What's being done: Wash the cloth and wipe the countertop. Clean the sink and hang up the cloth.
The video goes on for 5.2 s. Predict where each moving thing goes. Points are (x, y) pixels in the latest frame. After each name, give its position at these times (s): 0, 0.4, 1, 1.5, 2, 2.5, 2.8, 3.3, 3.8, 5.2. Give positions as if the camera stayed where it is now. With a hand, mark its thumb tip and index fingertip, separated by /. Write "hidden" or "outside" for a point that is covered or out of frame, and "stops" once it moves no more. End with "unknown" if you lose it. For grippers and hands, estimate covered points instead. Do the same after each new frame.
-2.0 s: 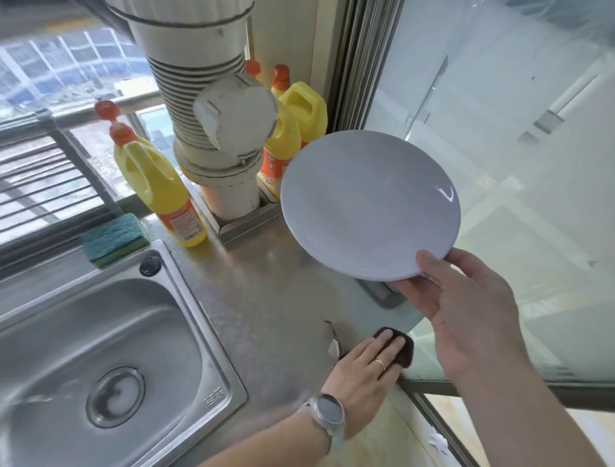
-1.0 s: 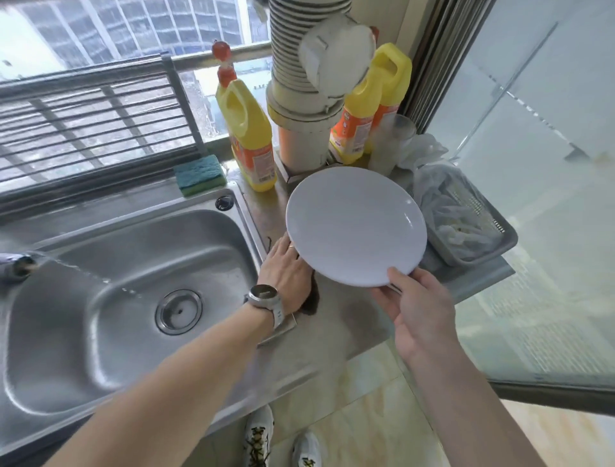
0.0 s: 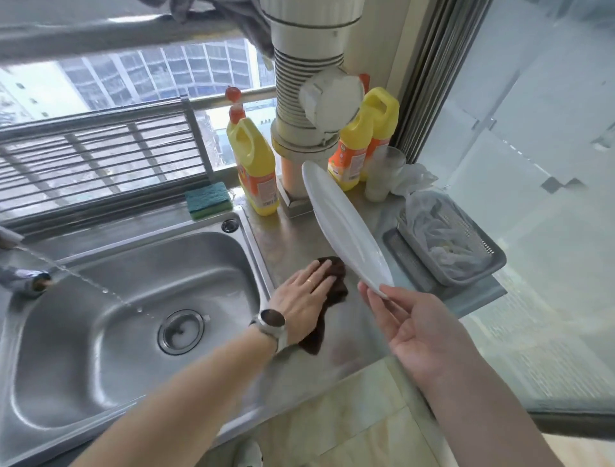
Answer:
white round plate: (347, 229) (370, 247) (366, 257) stops
dark brown cloth: (325, 297) (347, 309) (321, 350) (275, 342) (65, 421) outside outside outside hidden hidden
left hand: (322, 296)/(332, 270) (347, 317)/(350, 292) (311, 370)/(315, 330) (197, 387)/(193, 352) outside outside outside outside outside (88, 396)/(78, 429)
right hand: (373, 293)/(369, 286) (382, 297)/(381, 289) (376, 294)/(383, 310) (270, 362)/(267, 338) (72, 457)/(75, 416) outside outside outside outside (180, 364)/(201, 375)

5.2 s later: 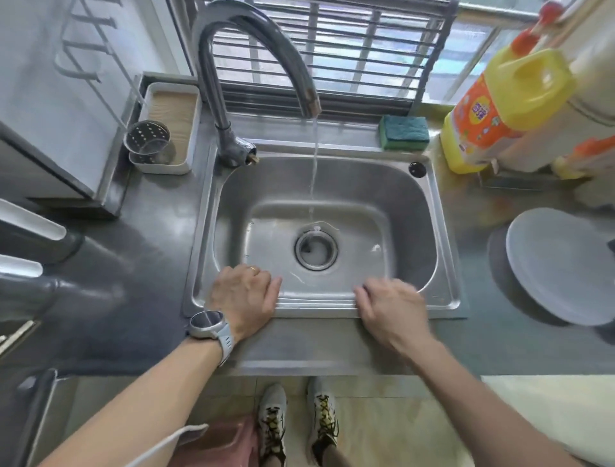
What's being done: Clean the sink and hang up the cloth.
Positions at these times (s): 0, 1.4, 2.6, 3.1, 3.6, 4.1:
dark brown cloth: hidden (231, 262) (375, 262) (269, 112) (333, 114) (329, 121)
left hand: (273, 279)/(255, 301) (199, 243)/(197, 243) (236, 244)/(233, 238) (235, 217)/(237, 210) stops
right hand: (361, 289)/(372, 307) (217, 274)/(214, 258) (367, 244)/(367, 256) (266, 116)/(259, 91) (321, 140)/(317, 122) (312, 135)/(314, 117)

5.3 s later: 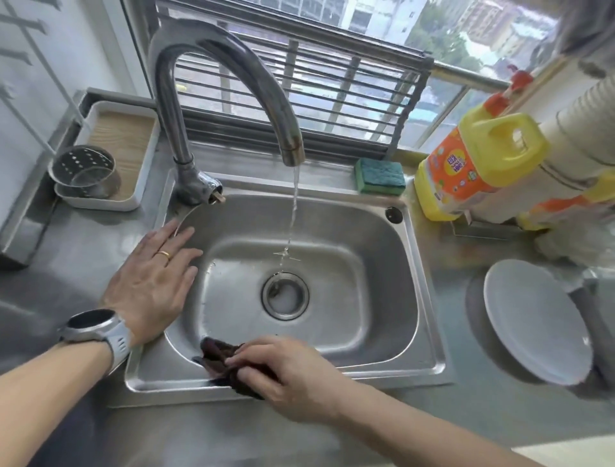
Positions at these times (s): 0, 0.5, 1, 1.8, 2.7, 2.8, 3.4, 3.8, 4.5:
dark brown cloth: (227, 364) (376, 237) (371, 230) (169, 258) (189, 332) (227, 359) (331, 262) (299, 342) (218, 298)
left hand: (193, 268)/(193, 256) (193, 265)/(194, 252) (197, 269)/(193, 256) (124, 228)/(141, 209) (190, 268)/(198, 257) (192, 269)/(199, 259) (198, 269)/(201, 262) (197, 268)/(200, 263) (187, 269)/(199, 261)
right hand: (241, 367)/(228, 364) (391, 265)/(379, 256) (385, 258)/(377, 244) (151, 276)/(187, 244) (190, 340)/(196, 359) (243, 353)/(250, 371) (336, 275)/(329, 251) (319, 348)/(287, 341) (200, 315)/(203, 286)

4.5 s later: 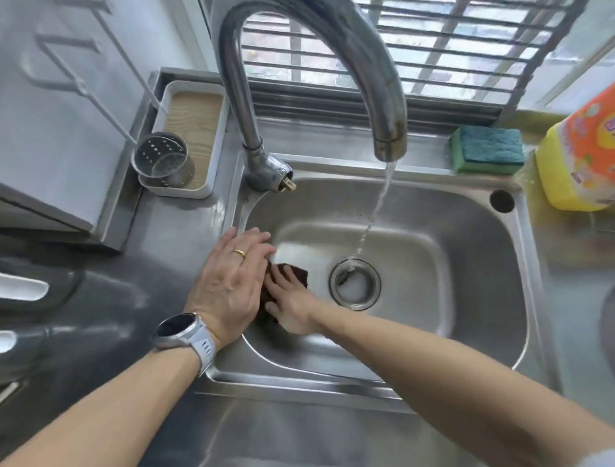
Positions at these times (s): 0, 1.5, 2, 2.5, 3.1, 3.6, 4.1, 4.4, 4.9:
dark brown cloth: (286, 283) (417, 209) (423, 245) (344, 363) (476, 239) (247, 342) (263, 269) (284, 279) (408, 253)
left hand: (257, 261)/(268, 251) (259, 261)/(269, 255) (262, 261)/(269, 255) (264, 261)/(269, 254) (268, 264)/(270, 257) (236, 270)/(260, 234) (220, 262)/(243, 228) (239, 281)/(266, 256) (239, 278)/(265, 256)
right hand: (269, 300)/(271, 270) (456, 220)/(430, 211) (442, 261)/(449, 263) (363, 365)/(344, 358) (494, 261)/(499, 264) (248, 333)/(238, 331) (255, 279)/(255, 278) (293, 298)/(288, 266) (427, 277)/(422, 244)

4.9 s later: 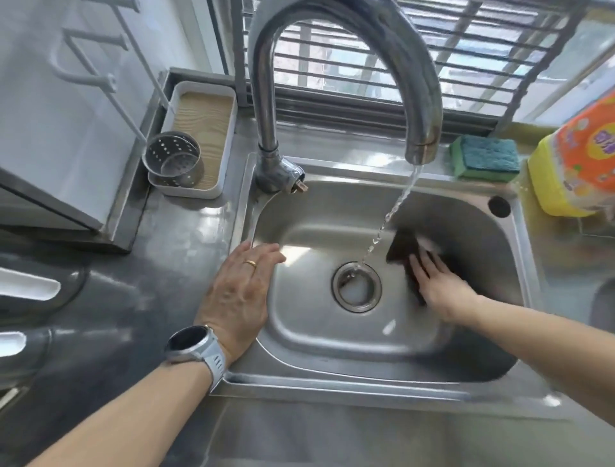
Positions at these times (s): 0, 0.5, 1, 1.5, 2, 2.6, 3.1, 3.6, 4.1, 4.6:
dark brown cloth: (407, 256) (276, 327) (279, 345) (444, 324) (377, 316) (367, 264) (395, 242) (386, 232) (383, 228) (380, 224)
left hand: (251, 280)/(275, 258) (251, 283)/(273, 260) (249, 281)/(272, 259) (238, 287)/(270, 260) (246, 281)/(276, 259) (382, 204)/(370, 213) (400, 193)/(399, 221) (397, 186)/(401, 204) (355, 207)/(354, 180) (386, 172)/(396, 201)
right hand: (426, 280)/(421, 248) (272, 335)/(262, 314) (282, 376)/(274, 350) (434, 321)/(432, 315) (378, 306)/(377, 309) (356, 209)/(341, 233) (397, 204)/(367, 210) (380, 188)/(367, 199) (353, 201)/(343, 194) (382, 173)/(360, 192)

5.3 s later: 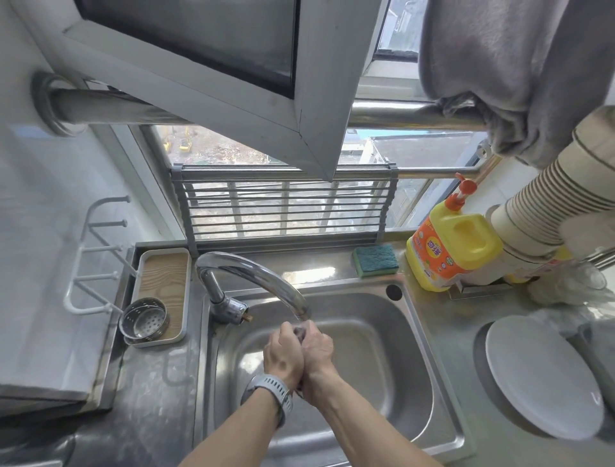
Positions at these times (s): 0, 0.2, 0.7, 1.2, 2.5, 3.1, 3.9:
dark brown cloth: (299, 335) (300, 336) (303, 378) (331, 372) (367, 305) (345, 318) (254, 275)
left hand: (289, 324)/(309, 337) (287, 322)/(307, 338) (302, 370)/(300, 370) (317, 359)/(305, 359) (265, 305)/(266, 300) (241, 360)/(246, 358) (170, 332)/(180, 341)
right hand: (300, 327)/(290, 334) (302, 338)/(292, 345) (314, 389)/(305, 378) (348, 371)/(357, 354) (456, 308)/(434, 266) (429, 285)/(422, 274) (337, 221)/(330, 212)

